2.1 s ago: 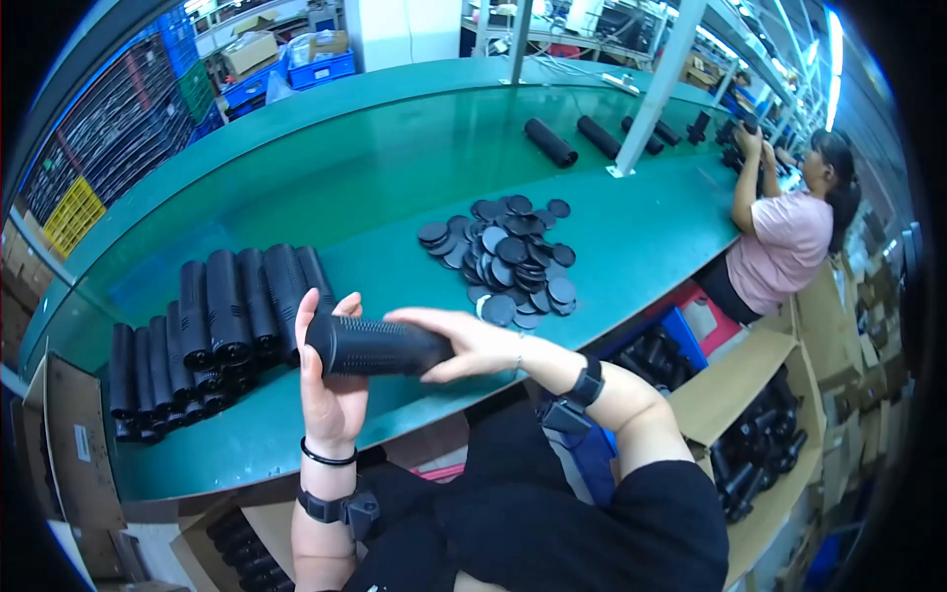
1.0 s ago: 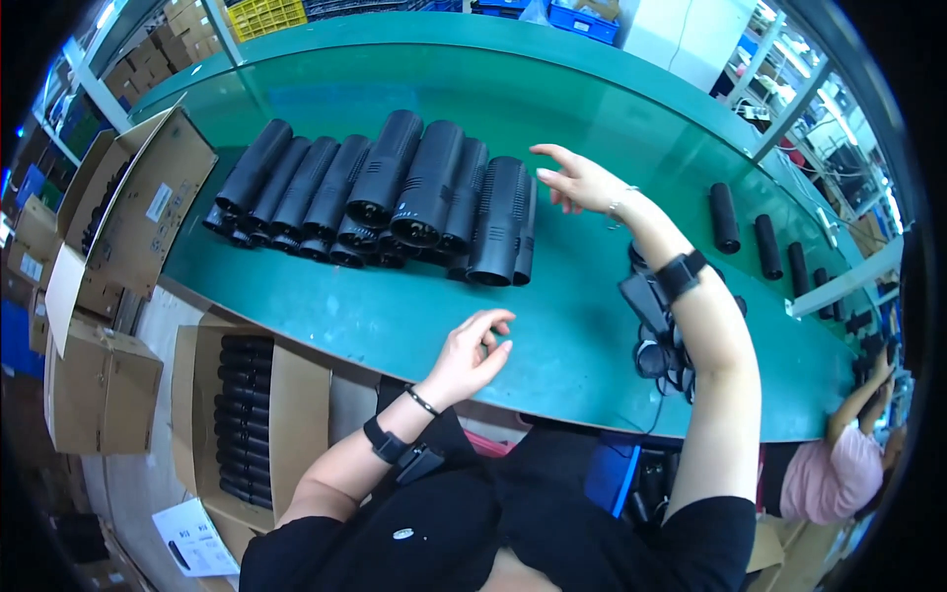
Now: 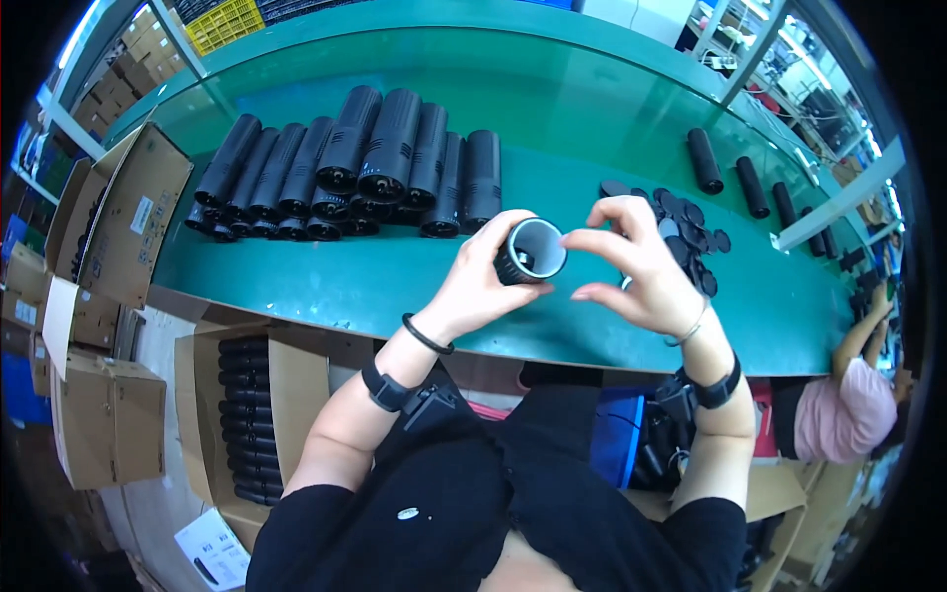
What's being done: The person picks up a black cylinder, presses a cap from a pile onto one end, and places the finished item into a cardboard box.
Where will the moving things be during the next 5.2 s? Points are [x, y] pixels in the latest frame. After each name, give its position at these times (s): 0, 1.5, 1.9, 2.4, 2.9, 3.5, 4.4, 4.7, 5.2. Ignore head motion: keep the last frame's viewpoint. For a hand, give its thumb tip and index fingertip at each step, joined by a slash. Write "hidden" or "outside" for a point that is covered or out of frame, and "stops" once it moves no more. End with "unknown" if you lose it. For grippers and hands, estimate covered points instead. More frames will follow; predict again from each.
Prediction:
black cylinder: [525, 255] [522, 256] [555, 291] [558, 277] [568, 260] [559, 263] [566, 260] [614, 279] [585, 274]
round black cap: hidden [639, 256] [596, 244] [627, 240] [634, 249] [600, 255] [589, 259] [568, 274] [587, 280]
left hand: [547, 285]/[535, 223] [546, 270]/[532, 210] [573, 318]/[575, 246] [579, 309]/[575, 236] [584, 288]/[575, 221] [593, 294]/[591, 224] [595, 281]/[592, 246] [579, 290]/[572, 216] [605, 302]/[602, 225]
right hand: [582, 302]/[572, 249] [636, 280]/[646, 238] [593, 282]/[595, 209] [649, 242]/[621, 196] [628, 284]/[629, 208] [598, 299]/[604, 231] [584, 304]/[588, 241] [580, 264]/[563, 244] [599, 269]/[583, 246]

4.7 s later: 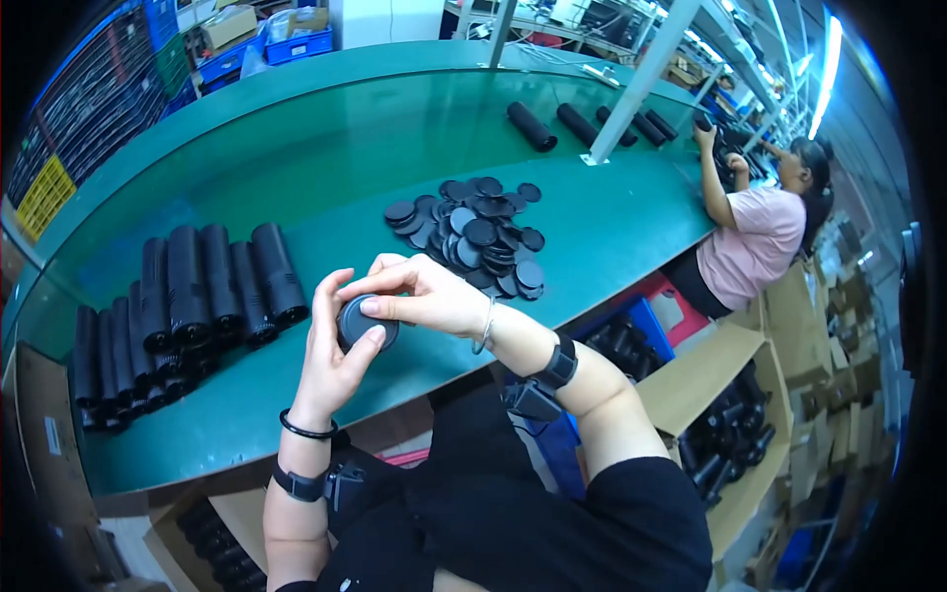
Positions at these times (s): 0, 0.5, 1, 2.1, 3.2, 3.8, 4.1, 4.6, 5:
black cylinder: [363, 326] [350, 329] [350, 331] [322, 363] [481, 121] [473, 130] stops
black cylinder: [278, 272] [278, 272] [278, 272] [278, 272] [278, 272] [278, 272] [284, 267] [272, 310] [299, 315]
round black cap: [367, 323] [388, 316] [364, 314] [321, 334] [469, 113] hidden hidden hidden hidden
left hand: [382, 330]/[348, 268] [415, 325]/[378, 260] [394, 325]/[348, 266] [309, 330]/[311, 289] [330, 381]/[329, 371] [325, 375]/[325, 367] [330, 371]/[329, 360] [326, 312]/[270, 272] [341, 328]/[306, 273]
right hand: [370, 309]/[349, 299] [390, 303]/[368, 290] [368, 298]/[348, 293] [389, 366]/[365, 303] [510, 138]/[517, 122] [347, 175]/[340, 158] [279, 226]/[289, 220] [342, 310]/[312, 263] [366, 312]/[334, 285]

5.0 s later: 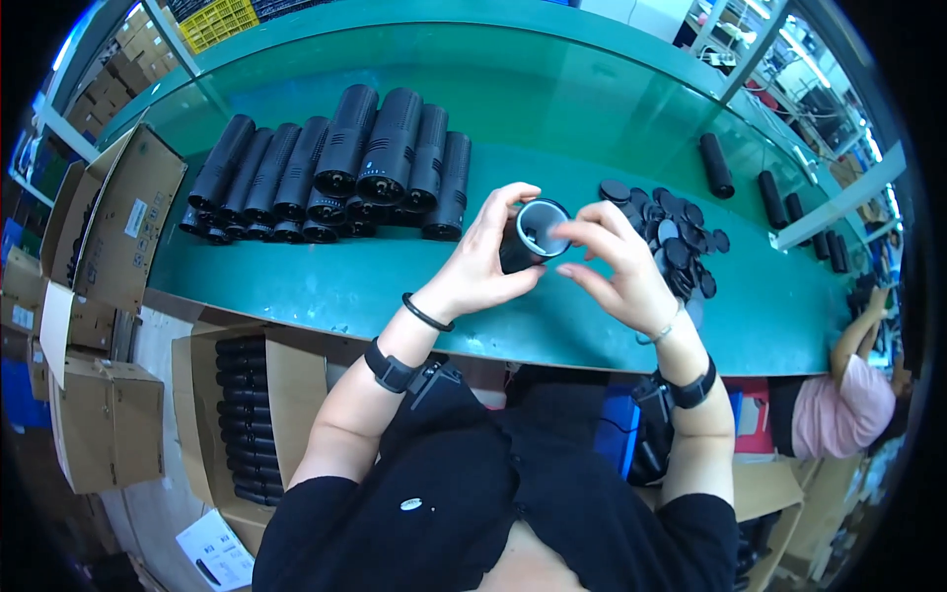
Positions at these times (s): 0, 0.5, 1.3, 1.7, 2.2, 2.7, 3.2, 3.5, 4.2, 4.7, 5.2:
black cylinder: [531, 240] [524, 242] [529, 241] [517, 231] [517, 239] [534, 246] [529, 249] [536, 246] [580, 256] [562, 254] [559, 254]
round black cap: hidden hidden hidden hidden [606, 204] [626, 231] [627, 251] [638, 255] [630, 250] [610, 250] [606, 253]
left hand: [536, 270]/[535, 202] [532, 270]/[521, 248] [527, 272]/[517, 252] [521, 240]/[514, 165] [542, 246]/[523, 185] [552, 261]/[535, 202] [540, 259]/[521, 201] [553, 258]/[537, 199] [593, 288]/[600, 222] [610, 300]/[605, 219] [619, 283]/[606, 224]
right hand: [571, 270]/[561, 230] [553, 268]/[549, 250] [547, 269]/[538, 249] [613, 194]/[613, 176] [602, 217]/[602, 191] [667, 212]/[633, 190] [662, 246]/[633, 211] [667, 272]/[640, 212] [628, 280]/[631, 215] [614, 283]/[615, 227] [620, 281]/[607, 233]

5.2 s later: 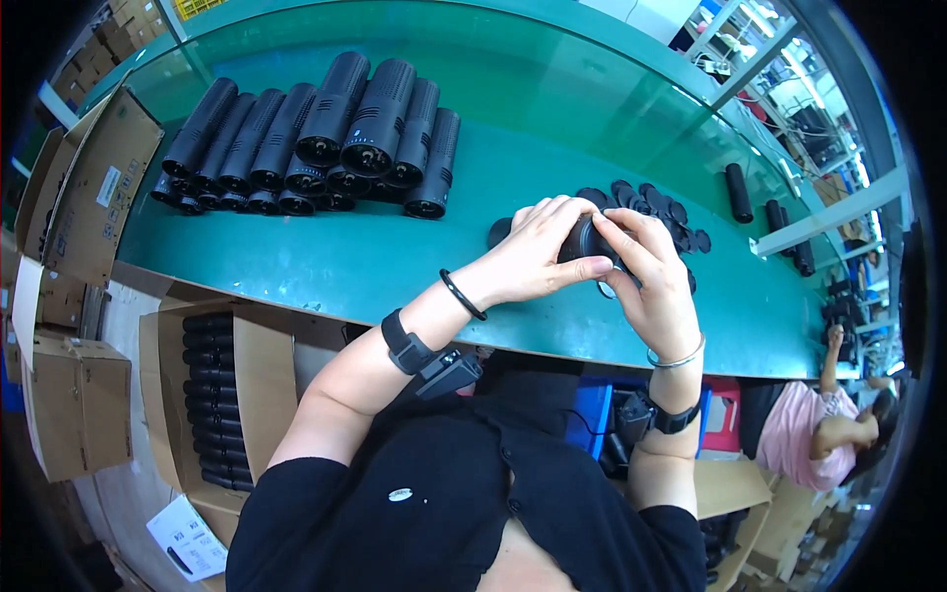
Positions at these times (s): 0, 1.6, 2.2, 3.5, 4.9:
black cylinder: [553, 238] [554, 234] [539, 257] [639, 125] [681, 153]
round black cap: [596, 241] [563, 233] [542, 256] [638, 105] hidden
left hand: [609, 273]/[596, 212] [586, 258]/[577, 181] [571, 266]/[558, 180] [453, 293]/[454, 280] [515, 317]/[517, 315]
right hand: [609, 271]/[601, 221] [571, 229]/[557, 202] [561, 251]/[544, 225] [642, 157]/[643, 132] [702, 528]/[692, 527]

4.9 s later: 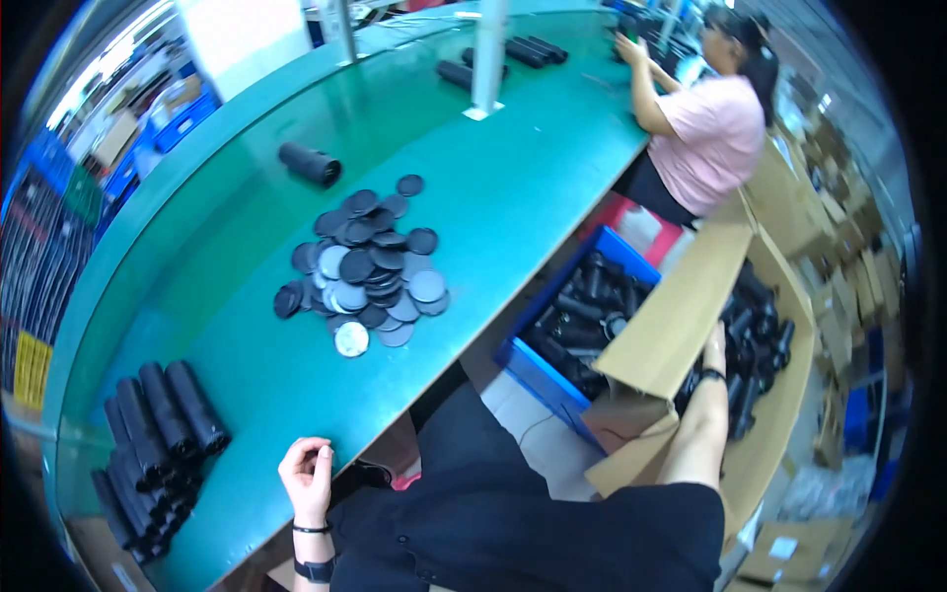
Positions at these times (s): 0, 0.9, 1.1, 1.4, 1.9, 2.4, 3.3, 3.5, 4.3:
black cylinder with ring collar: hidden [709, 179] [366, 134] [218, 202] [205, 218] [221, 205] stops
black cylinder with ring collar: hidden hidden hidden hidden hidden hidden [712, 321] [710, 323] [480, 328]
left hand: [323, 447]/[323, 445] [343, 459]/[342, 455] [338, 461]/[335, 457] [335, 453]/[335, 450] [337, 451]/[335, 448] [339, 457]/[339, 451] [345, 416]/[348, 416] [348, 415]/[351, 415] [432, 332]/[424, 285]
right hand: [708, 315]/[701, 323] [703, 215]/[712, 201] [371, 195]/[368, 157] [229, 243]/[221, 231] [219, 271]/[219, 258] [713, 296]/[721, 291] [715, 341]/[724, 323] [712, 335]/[713, 328] [552, 369]/[537, 345]

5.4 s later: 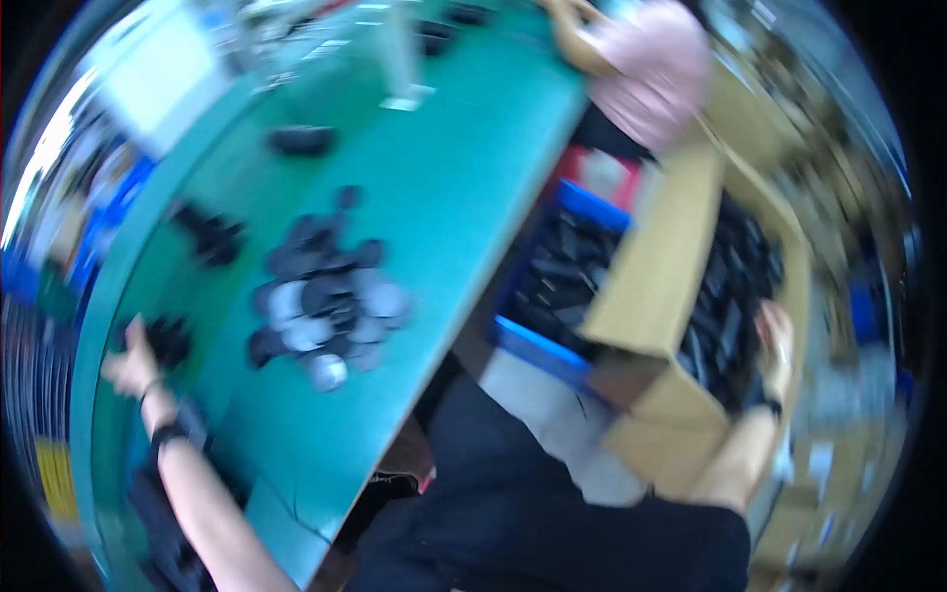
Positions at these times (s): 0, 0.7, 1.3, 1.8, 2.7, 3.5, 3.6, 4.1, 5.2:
black cylinder with ring collar: [151, 348] [161, 314] stops
black cylinder with ring collar: hidden [755, 330] [477, 393] [232, 399] [167, 461] [269, 578] [270, 575] [235, 564] [125, 422]
black cylinder with ring collar: hidden hidden hidden hidden [747, 225] [140, 389] [138, 389] [118, 529] hidden
left hand: [137, 320]/[106, 351] [251, 354]/[253, 345] [484, 388]/[469, 325] [221, 374]/[203, 351] [151, 455]/[130, 418] [280, 585]/[238, 551] [281, 582]/[237, 549] [261, 567]/[208, 524] [277, 554]/[276, 556]
right hand: [767, 309]/[765, 304] [757, 341]/[760, 325] [583, 432]/[565, 404] [709, 368]/[704, 349] [789, 241]/[790, 172] [126, 372]/[115, 351] [124, 372]/[115, 351] [241, 580]/[207, 563] [113, 422]/[102, 406]

